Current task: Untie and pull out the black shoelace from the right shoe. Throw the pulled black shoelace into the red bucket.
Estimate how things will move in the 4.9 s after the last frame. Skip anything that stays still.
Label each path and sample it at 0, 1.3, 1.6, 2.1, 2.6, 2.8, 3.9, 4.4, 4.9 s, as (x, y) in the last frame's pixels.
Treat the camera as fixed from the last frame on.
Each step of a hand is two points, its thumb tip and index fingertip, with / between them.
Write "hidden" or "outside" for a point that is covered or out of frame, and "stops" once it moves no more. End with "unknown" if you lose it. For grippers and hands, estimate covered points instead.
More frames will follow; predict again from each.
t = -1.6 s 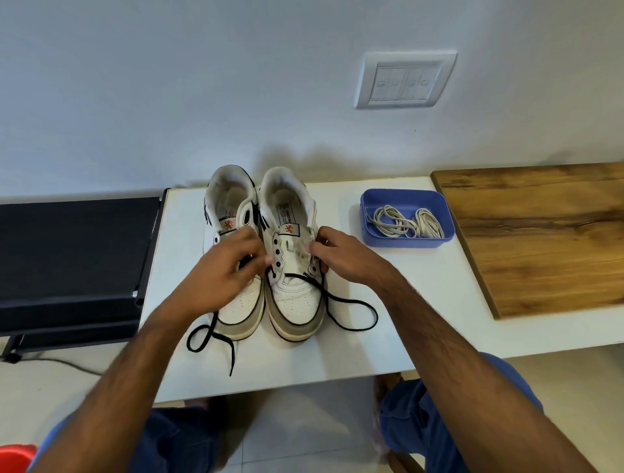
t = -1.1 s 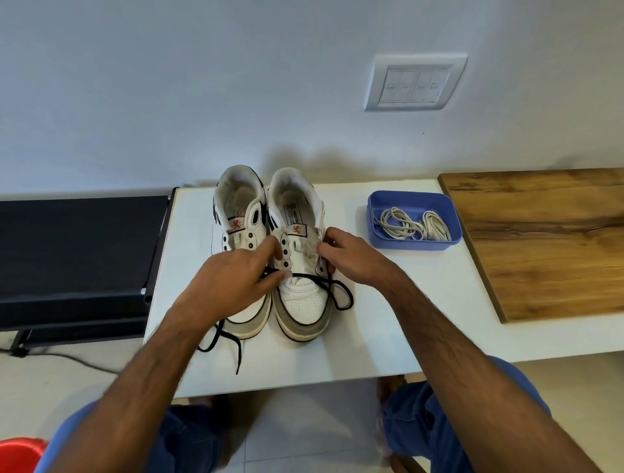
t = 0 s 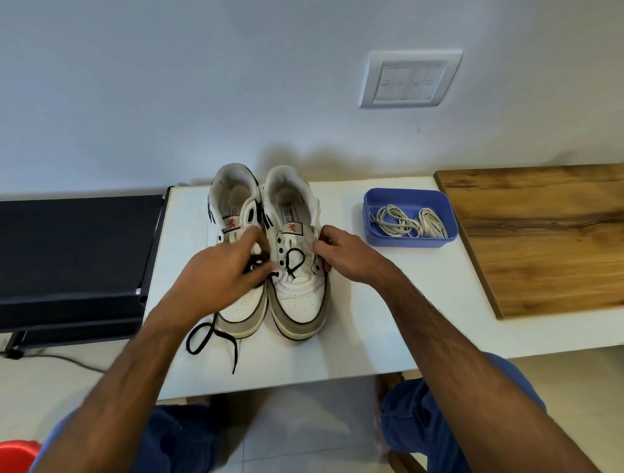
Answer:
black shoelace: (256, 261) (233, 262) (211, 268) (131, 184) outside hidden outside outside outside
left hand: (277, 265)/(261, 256) (257, 250)/(252, 258) (228, 221)/(227, 236) (141, 128)/(148, 144) outside outside outside outside outside
right hand: (311, 242)/(314, 251) (309, 241)/(313, 249) (301, 242)/(313, 251) (174, 322)/(169, 306) outside outside outside outside outside

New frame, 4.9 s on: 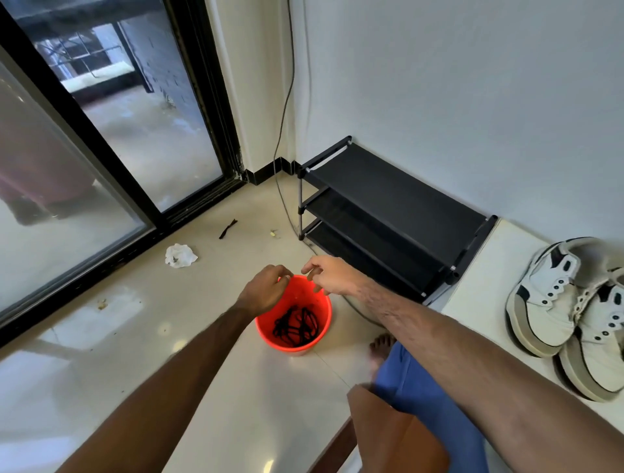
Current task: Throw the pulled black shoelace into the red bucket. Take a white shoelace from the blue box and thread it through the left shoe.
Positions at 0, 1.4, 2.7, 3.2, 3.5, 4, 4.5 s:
left hand: (286, 276)/(291, 276) outside outside outside outside outside outside
right hand: (320, 278)/(304, 274) outside outside outside outside outside outside

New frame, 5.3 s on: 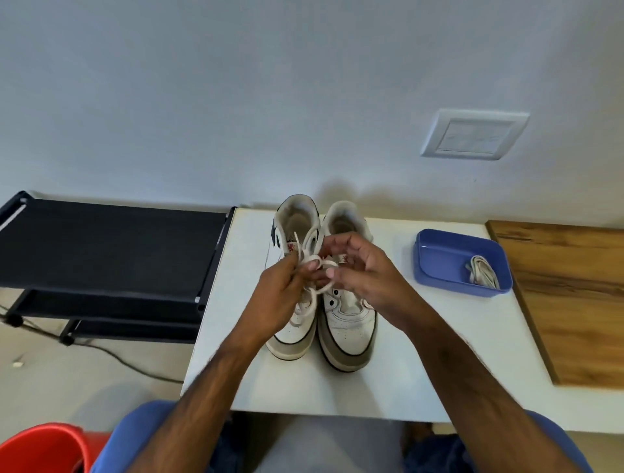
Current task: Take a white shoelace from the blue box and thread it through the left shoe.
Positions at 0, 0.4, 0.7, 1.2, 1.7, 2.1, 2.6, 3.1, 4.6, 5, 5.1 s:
white shoelace: (312, 273) (332, 288) (352, 294) (380, 296) (336, 285) (352, 266) (360, 281) (342, 320) (316, 339) (318, 341) (326, 339)
white sneaker with grey trim: (346, 293) (348, 287) (359, 285) (399, 289) (393, 288) stops
left hand: (308, 260)/(312, 275) (329, 267)/(329, 283) (348, 269)/(349, 284) (375, 276)/(366, 285) (336, 269)/(337, 259) (339, 276)/(341, 278) (342, 301)/(361, 299) (292, 284)/(270, 278) (278, 288)/(290, 265) (272, 292)/(272, 283) (276, 296)/(274, 286)
right hand: (334, 271)/(326, 249) (355, 261)/(370, 256) (373, 255)/(379, 263) (411, 248)/(422, 239) (339, 254)/(334, 247) (395, 218)/(387, 205) (391, 213)/(383, 208) (331, 275)/(305, 275) (294, 285)/(287, 273) (289, 285)/(278, 284) (291, 285)/(280, 285)

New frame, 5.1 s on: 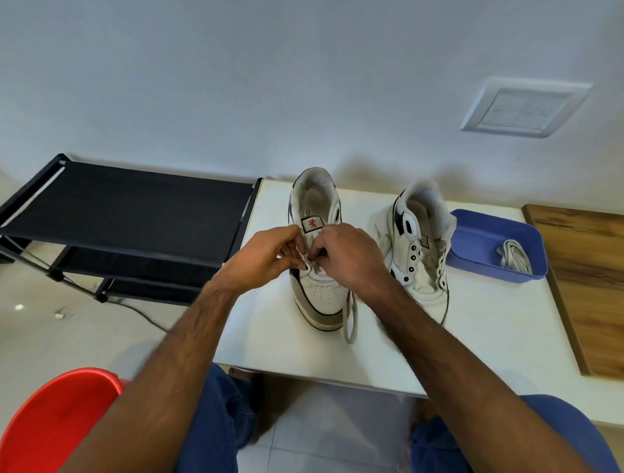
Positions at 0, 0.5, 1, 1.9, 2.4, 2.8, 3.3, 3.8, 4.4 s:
left hand: (301, 265)/(300, 255) (305, 270)/(301, 255) (307, 273)/(307, 251) (308, 279)/(303, 263) (303, 280)/(306, 264) (307, 281)/(308, 267) stops
right hand: (316, 256)/(306, 255) (319, 262)/(307, 264) (320, 264)/(310, 265) (322, 267)/(311, 266) (315, 272)/(310, 268) (315, 269)/(315, 249) (315, 272)/(320, 253) (319, 273)/(316, 252) (320, 267)/(308, 252)

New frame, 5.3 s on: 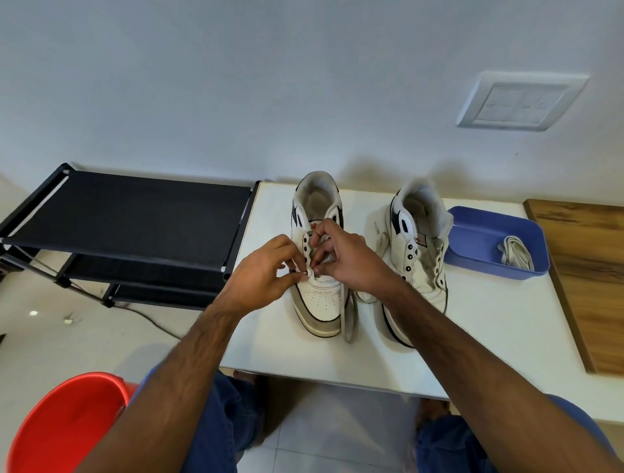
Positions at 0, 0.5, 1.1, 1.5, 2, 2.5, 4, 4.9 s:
white shoelace: (349, 309) (344, 307) (342, 314) (282, 263) (286, 266) (275, 262) (280, 270) (273, 269)
left hand: (305, 278)/(304, 269) (293, 255)/(292, 255) (294, 259)/(288, 246) (302, 275)/(300, 259) (306, 272)/(302, 264) (300, 263)/(296, 262) (275, 231)/(272, 245) (270, 244)/(267, 259)
right hand: (315, 274)/(313, 247) (307, 263)/(308, 245) (294, 266)/(298, 261) (283, 268)/(289, 264) (294, 221)/(300, 222) (299, 277)/(302, 259) (303, 281)/(302, 267) (307, 278)/(305, 266)

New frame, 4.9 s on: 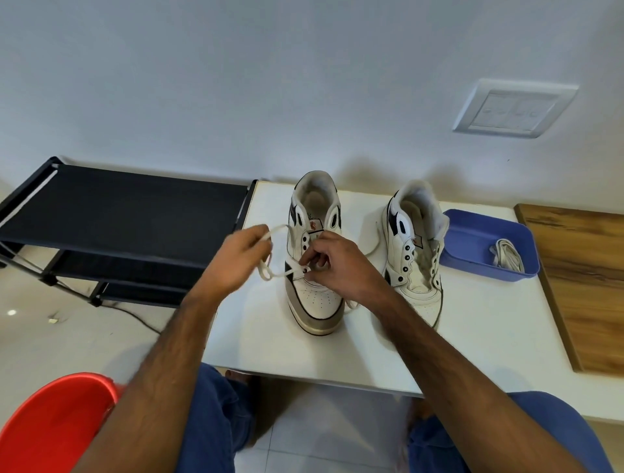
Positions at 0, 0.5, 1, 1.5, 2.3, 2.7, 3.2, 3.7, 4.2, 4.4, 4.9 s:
white shoelace: (272, 267) (314, 277) (301, 270) (276, 256) (271, 244) (311, 274) (334, 278) (313, 224) (318, 247) (324, 257) (319, 253)
left hand: (270, 242)/(267, 258) (296, 258)/(300, 241) (298, 268)/(284, 273) (266, 214)/(258, 235) (252, 220)/(244, 242) (300, 242)/(280, 254) (328, 277)/(329, 260) (277, 211)/(267, 234) (298, 233)/(301, 216) (342, 271)/(350, 238) (327, 257)/(331, 240)
right hand: (306, 277)/(304, 265) (359, 266)/(346, 263) (308, 282)/(306, 263) (307, 283)/(306, 263) (307, 282)/(306, 263) (342, 279)/(335, 260) (344, 289)/(347, 285) (380, 222)/(376, 242) (360, 253)/(353, 246) (335, 262)/(335, 254) (346, 257)/(343, 247)

